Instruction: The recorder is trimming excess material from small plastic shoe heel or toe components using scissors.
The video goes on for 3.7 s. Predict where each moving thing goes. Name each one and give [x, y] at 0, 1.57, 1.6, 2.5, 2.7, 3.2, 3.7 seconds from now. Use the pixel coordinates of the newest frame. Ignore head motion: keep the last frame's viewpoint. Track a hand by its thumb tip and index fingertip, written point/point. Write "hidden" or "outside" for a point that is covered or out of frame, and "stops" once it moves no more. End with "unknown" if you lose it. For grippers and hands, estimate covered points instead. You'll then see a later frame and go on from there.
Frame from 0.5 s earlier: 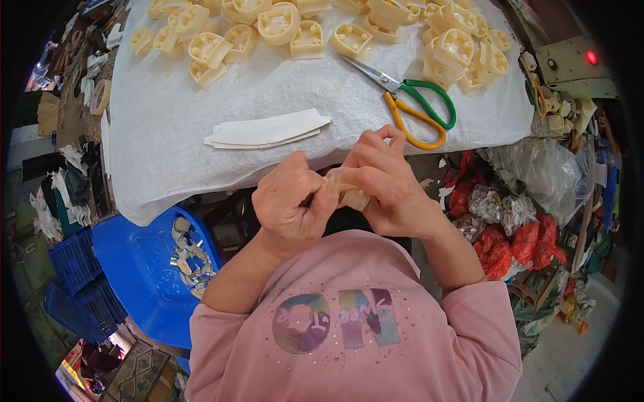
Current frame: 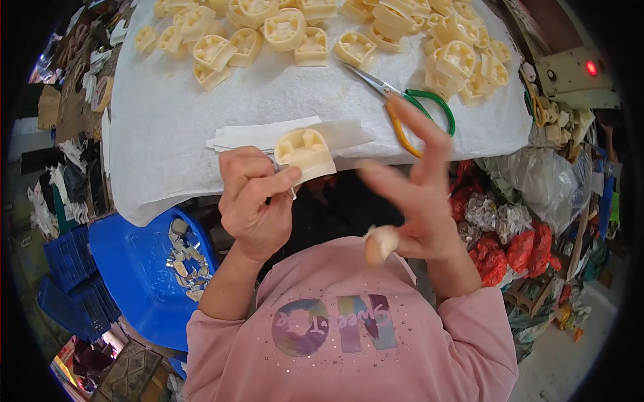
cream plastic shoe heel: [305, 154] [352, 189] [353, 191] [354, 183] [356, 192] [349, 176] [357, 179]
silver and white covering strip: [342, 135] [373, 172] [372, 169] [378, 194] [378, 210] [360, 165] [363, 151]
left hand: [299, 180]/[301, 176] [350, 209]/[346, 206] [350, 211]/[346, 208] [334, 208]/[334, 202] [342, 212]/[342, 211] [343, 189]/[332, 187] [346, 178]/[334, 175]
right hand: [358, 226]/[359, 173] [385, 162]/[369, 168] [385, 160]/[369, 167] [382, 175]/[362, 144] [375, 198]/[352, 147] [376, 159]/[365, 116] [367, 169]/[364, 156]

